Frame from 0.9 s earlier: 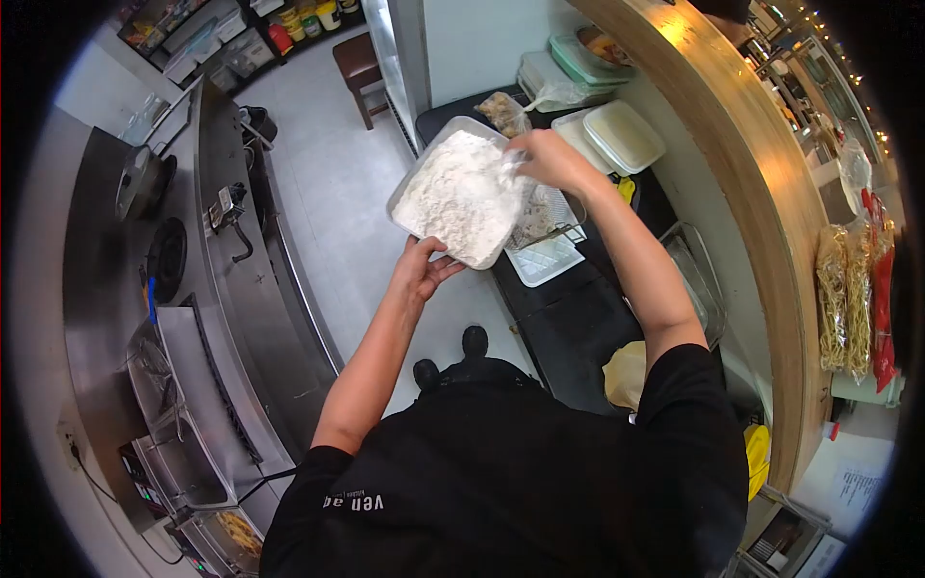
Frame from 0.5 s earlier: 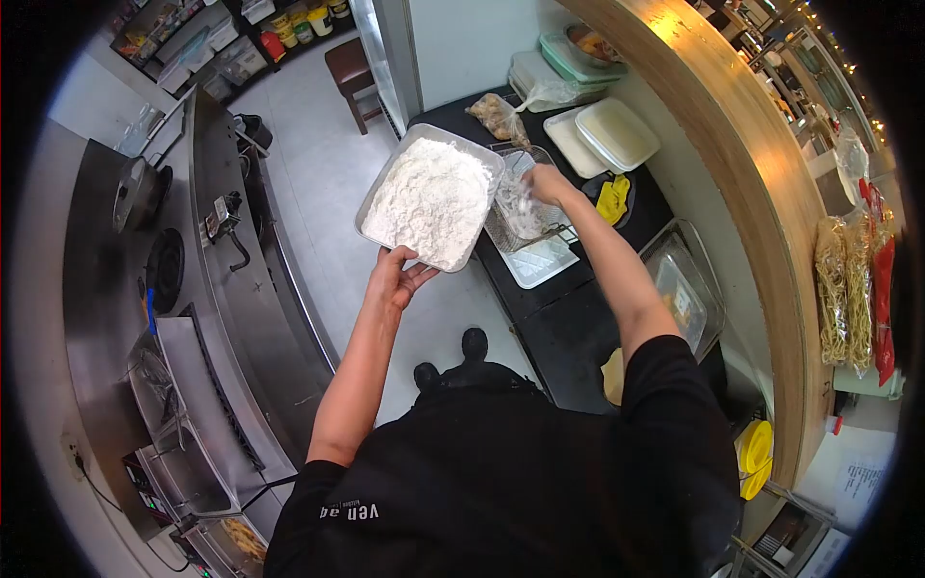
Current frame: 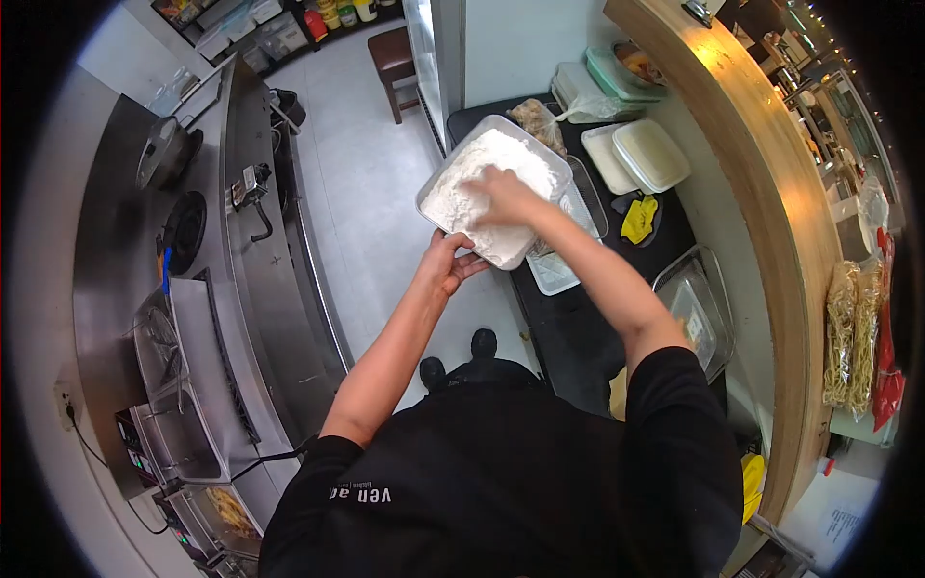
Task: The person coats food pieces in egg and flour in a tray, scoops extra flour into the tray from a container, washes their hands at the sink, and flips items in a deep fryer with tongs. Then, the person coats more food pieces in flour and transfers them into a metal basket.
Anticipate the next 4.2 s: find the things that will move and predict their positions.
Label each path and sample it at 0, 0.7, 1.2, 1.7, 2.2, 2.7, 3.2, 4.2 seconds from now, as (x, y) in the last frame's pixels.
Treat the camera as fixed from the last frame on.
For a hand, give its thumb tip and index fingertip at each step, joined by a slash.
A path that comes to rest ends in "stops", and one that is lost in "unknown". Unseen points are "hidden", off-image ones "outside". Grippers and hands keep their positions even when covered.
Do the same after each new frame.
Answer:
clear plastic container of flour: (493, 191) (503, 191) (488, 188) (509, 193) (524, 199) (497, 198) (490, 194) (508, 207)
flour-coated food pieces: hidden (517, 195) (579, 184) hidden hidden hidden hidden hidden
flour-coated food pieces: hidden hidden hidden hidden (481, 197) (537, 170) hidden hidden
left hand: (470, 244)/(460, 224) (479, 242)/(469, 220) (467, 238)/(456, 218) (479, 243)/(471, 220) (490, 248)/(482, 225) (474, 247)/(464, 226) (464, 247)/(454, 226) (475, 261)/(468, 235)
right hand: (482, 218)/(472, 183) (533, 201)/(515, 193) (583, 190)/(584, 178) (480, 217)/(472, 192) (496, 207)/(481, 190) (547, 187)/(543, 170) (491, 226)/(499, 192) (523, 209)/(514, 196)

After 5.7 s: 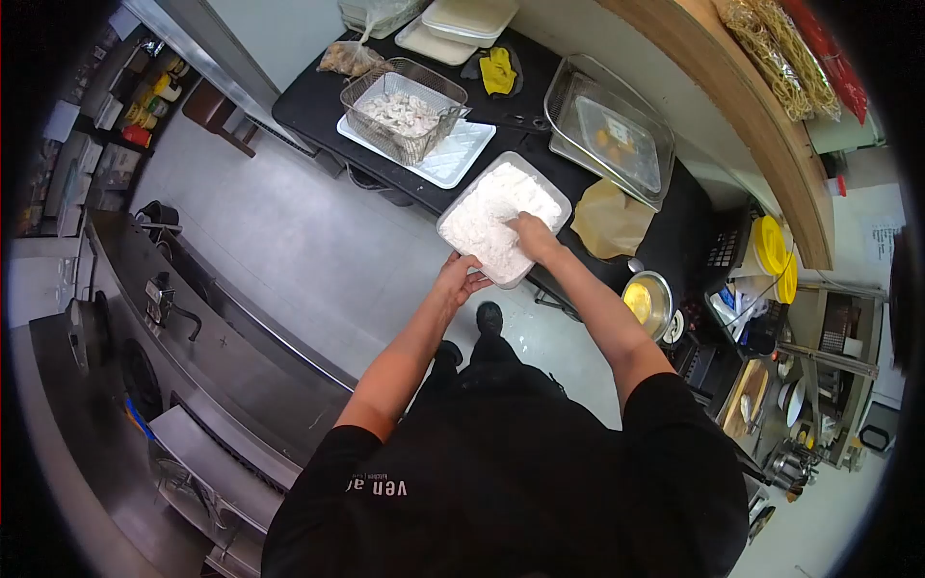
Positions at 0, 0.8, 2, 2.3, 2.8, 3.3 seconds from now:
clear plastic container of flour: (503, 218) (516, 194) (509, 204) stops
clear plastic lid with label: (614, 137) (630, 138) (345, 246) (351, 264) (373, 291) (389, 270)
flour-coated food pieces: hidden hidden (525, 191) (516, 158) (420, 90) hidden
left hand: (479, 264)/(474, 246) (591, 123)/(584, 116) (305, 331)/(301, 320) (312, 335)/(310, 326) (328, 343)/(326, 334) (339, 329)/(338, 320)
right hand: (518, 244)/(507, 222) (506, 211)/(496, 202) (530, 199)/(518, 189) (517, 165)/(503, 158) (422, 83)/(420, 76) (489, 217)/(475, 199)

